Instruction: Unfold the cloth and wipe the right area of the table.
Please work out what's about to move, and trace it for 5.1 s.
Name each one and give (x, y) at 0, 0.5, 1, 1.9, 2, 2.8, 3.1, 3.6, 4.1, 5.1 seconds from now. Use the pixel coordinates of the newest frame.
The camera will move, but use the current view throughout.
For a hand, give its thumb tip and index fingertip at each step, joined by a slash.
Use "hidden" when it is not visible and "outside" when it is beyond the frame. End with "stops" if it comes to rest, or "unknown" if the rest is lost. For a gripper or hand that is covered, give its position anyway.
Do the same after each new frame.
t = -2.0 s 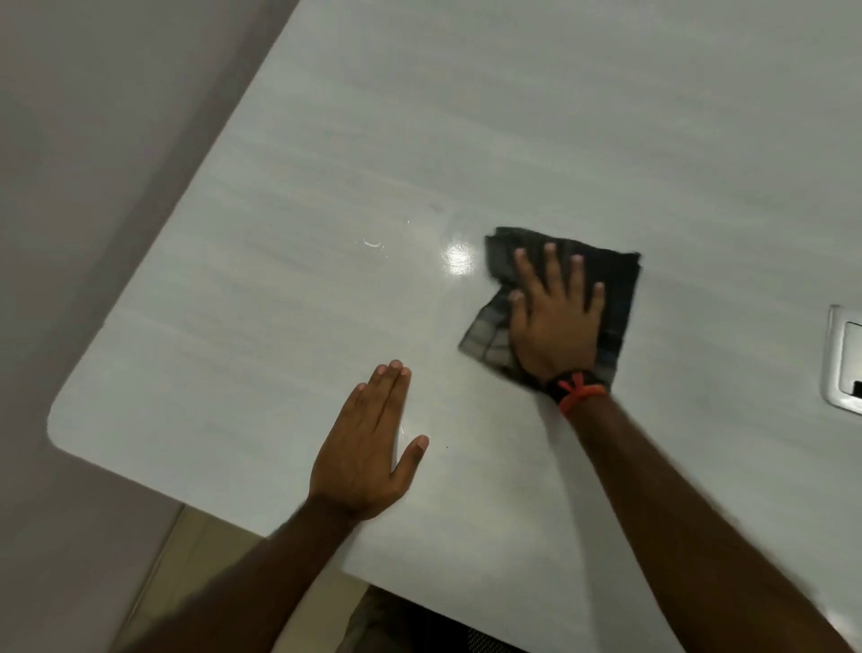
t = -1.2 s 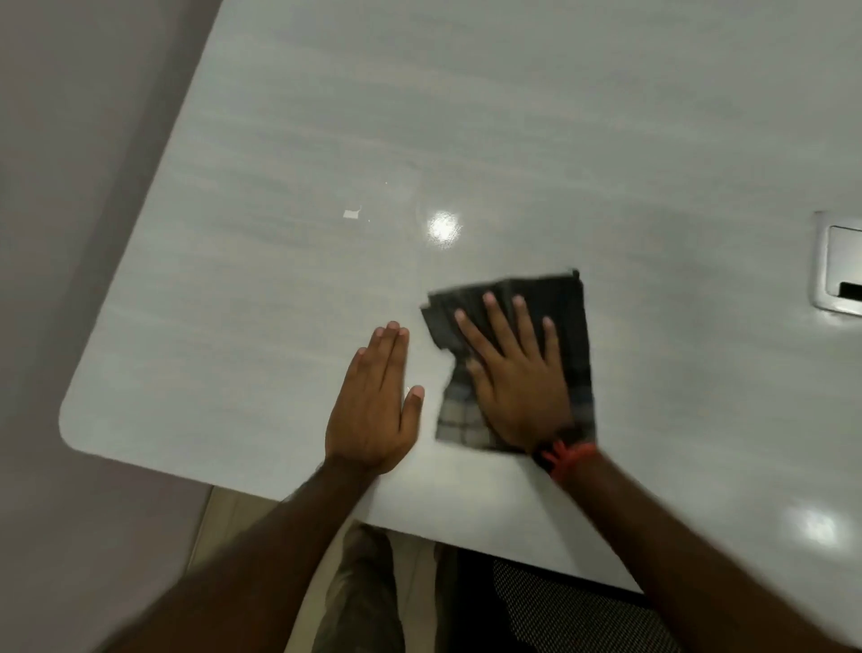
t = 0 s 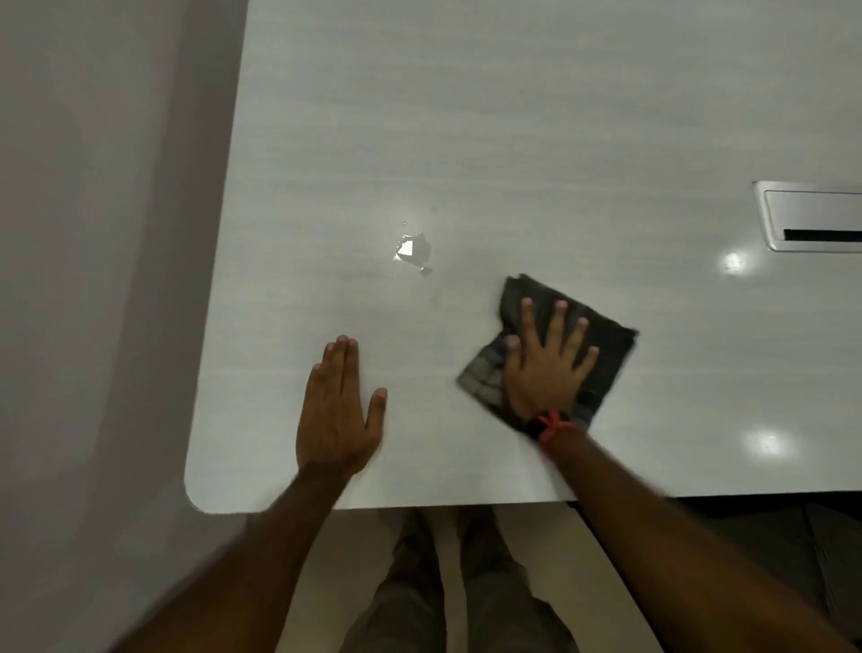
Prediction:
dark plaid cloth: (550, 357) (514, 284) (459, 241) (396, 233) (393, 270) (291, 263) (303, 208) (370, 249) (318, 266) (409, 444)
left hand: (378, 391)/(347, 347) (368, 387)/(348, 349) (367, 390)/(350, 350) (369, 387)/(347, 348) (368, 386)/(348, 347) (264, 396)/(228, 370) (262, 396)/(226, 368) (255, 396)/(225, 369) (254, 397)/(223, 370) (265, 446)/(238, 407)
right hand: (512, 342)/(530, 310) (476, 268)/(496, 240) (422, 234)/(431, 201) (358, 237)/(352, 202) (366, 280)/(343, 250) (271, 291)/(238, 268) (263, 218)/(249, 183) (330, 254)/(335, 218) (277, 277)/(266, 241) (375, 454)/(365, 406)

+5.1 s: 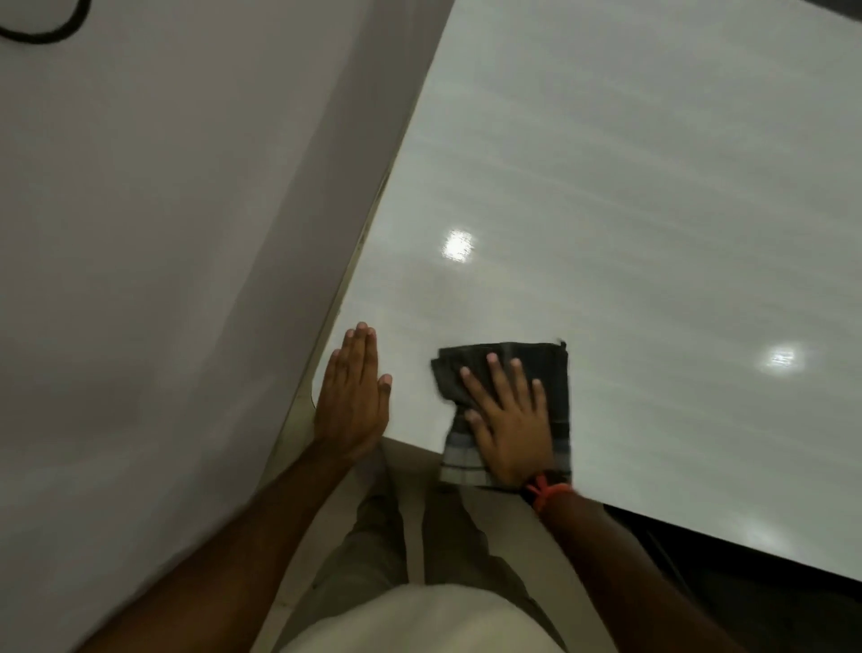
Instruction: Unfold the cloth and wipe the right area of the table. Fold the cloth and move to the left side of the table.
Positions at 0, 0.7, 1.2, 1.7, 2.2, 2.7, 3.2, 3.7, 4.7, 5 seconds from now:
dark plaid cloth: (505, 415) (501, 313) (415, 339) (374, 379) (480, 410) (548, 412) (565, 405) (462, 267) (414, 377) (410, 380)
left hand: (384, 376)/(366, 336) (330, 434)/(314, 388) (313, 459)/(313, 400) (298, 457)/(311, 409) (340, 434)/(335, 402) (406, 377)/(399, 331) (437, 355)/(418, 319) (427, 356)/(399, 316) (373, 378)/(354, 360) (379, 385)/(357, 380)
right hand: (471, 413)/(472, 370) (460, 301)/(477, 270) (369, 337)/(382, 296) (323, 394)/(324, 354) (431, 422)/(446, 372) (495, 403)/(526, 361) (519, 389)/(549, 350) (418, 265)/(427, 226) (464, 360)/(485, 336) (443, 371)/(468, 366)

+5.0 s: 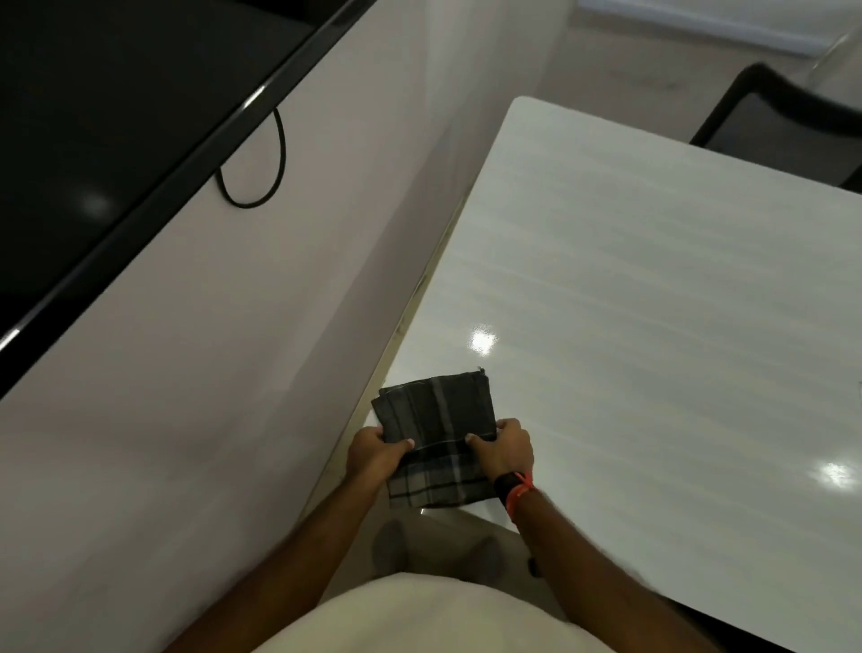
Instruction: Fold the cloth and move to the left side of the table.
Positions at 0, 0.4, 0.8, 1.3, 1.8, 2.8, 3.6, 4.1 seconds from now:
dark plaid cloth: (439, 439) (438, 435) (452, 432) (496, 404) (517, 412) (551, 463) outside hidden
left hand: (414, 441)/(395, 437) (403, 441)/(375, 416) (415, 413)/(412, 394) (495, 366)/(500, 334) (505, 367)/(513, 338) (584, 367)/(588, 355) outside unknown
right hand: (467, 433)/(488, 431) (474, 424)/(492, 420) (484, 423)/(486, 431) (529, 408)/(507, 414) (542, 429)/(553, 398) (549, 430)/(535, 427) outside unknown

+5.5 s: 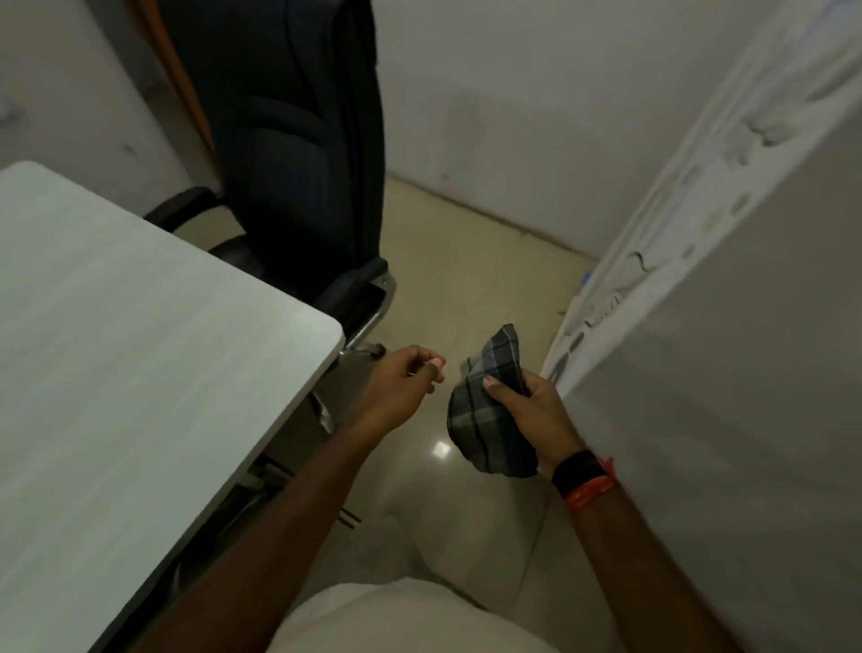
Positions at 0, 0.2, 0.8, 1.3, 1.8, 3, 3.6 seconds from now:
dark plaid cloth: (493, 407) (474, 292) (480, 124) (443, 41) (358, 5) (90, 22) outside
left hand: (437, 359)/(444, 361) (428, 261)/(433, 263) (446, 88)/(451, 95) (418, 31)/(420, 38) outside (75, 30)/(43, 16) outside
right hand: (485, 379)/(482, 371) (468, 268)/(465, 267) (477, 106)/(474, 110) (433, 29)/(430, 33) outside (94, 28)/(88, 29) outside

